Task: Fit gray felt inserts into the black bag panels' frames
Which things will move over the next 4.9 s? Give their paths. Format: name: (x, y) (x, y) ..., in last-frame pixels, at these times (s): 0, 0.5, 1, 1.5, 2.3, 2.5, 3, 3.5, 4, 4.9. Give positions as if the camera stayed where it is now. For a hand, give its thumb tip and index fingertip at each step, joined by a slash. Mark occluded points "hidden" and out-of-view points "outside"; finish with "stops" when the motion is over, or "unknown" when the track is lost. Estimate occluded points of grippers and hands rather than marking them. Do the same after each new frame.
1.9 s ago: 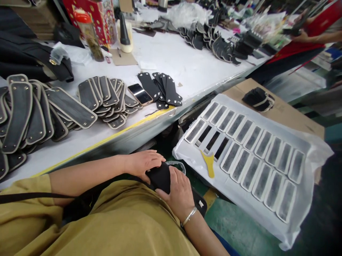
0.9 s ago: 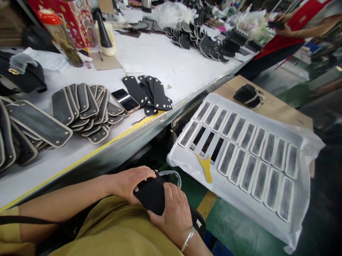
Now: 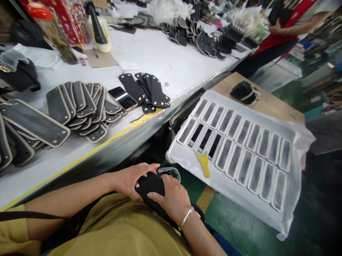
black bag with studded base panel: (160, 195) (162, 198) (167, 205) (172, 206) (171, 210) (169, 210) (167, 208) (169, 212) (169, 210) (166, 213)
left hand: (140, 197)/(159, 165) (138, 199)/(158, 167) (169, 226)/(190, 197) (171, 222)/(192, 191) (165, 218)/(180, 194) (164, 213)/(180, 193) (160, 220)/(179, 197) (166, 227)/(187, 212) (167, 233)/(182, 211) (143, 224)/(155, 205)
right hand: (150, 194)/(160, 181) (157, 175)/(160, 180) (193, 222)/(195, 205) (190, 210)/(187, 202) (183, 211)/(184, 201) (175, 210)/(179, 196) (174, 227)/(180, 198) (199, 227)/(197, 207) (197, 224)/(195, 207) (157, 230)/(155, 209)

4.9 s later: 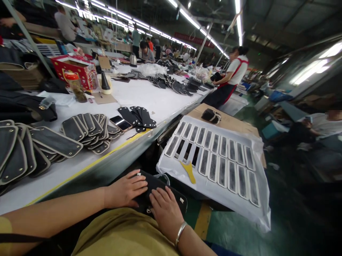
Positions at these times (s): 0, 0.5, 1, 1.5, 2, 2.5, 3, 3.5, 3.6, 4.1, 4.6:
left hand: (140, 204)/(149, 189) (134, 189)/(141, 181) (137, 175)/(138, 170) (132, 169)/(137, 169) (153, 213)/(168, 184) (170, 221)/(185, 190) (175, 221)/(189, 194) (179, 220)/(192, 199) (177, 222)/(193, 208) (174, 221)/(188, 219) (175, 219)/(187, 217)
right hand: (151, 206)/(149, 192) (176, 219)/(173, 203) (185, 204)/(184, 197) (191, 203)/(182, 198) (177, 202)/(171, 202) (182, 202)/(175, 203) (181, 196)/(175, 198) unknown

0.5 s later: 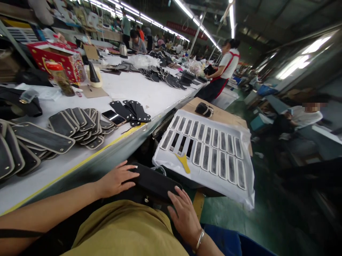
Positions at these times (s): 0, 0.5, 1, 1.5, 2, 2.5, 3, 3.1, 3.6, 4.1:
left hand: (132, 181)/(138, 173) (133, 168)/(134, 163) (128, 162)/(133, 162) (150, 202)/(164, 175) (167, 207)/(180, 178) (171, 206)/(183, 182) (175, 205)/(187, 186) (174, 207)/(188, 194) (171, 206)/(183, 203) (171, 205)/(182, 202)
right hand: (172, 204)/(169, 191) (180, 191)/(179, 185) (186, 190)/(177, 187) (172, 191)/(167, 191) (177, 190)/(171, 191) (176, 185)/(171, 187) unknown

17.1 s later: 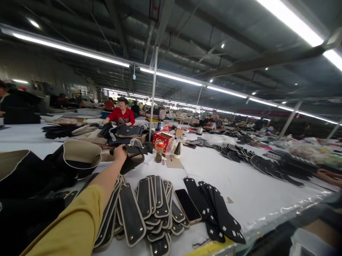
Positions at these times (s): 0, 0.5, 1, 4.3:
black bag with gold clasp: (126, 155) (150, 152) hidden hidden
left hand: (129, 146)/(126, 144) (135, 157)/(136, 157) unknown

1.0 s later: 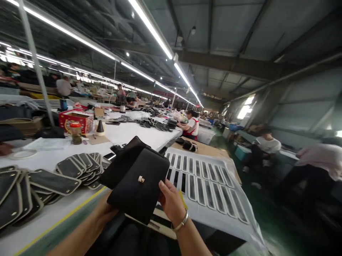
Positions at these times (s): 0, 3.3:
black bag with gold clasp: (136, 179) (153, 222)
left hand: (127, 195)/(127, 192) (140, 194)/(135, 200)

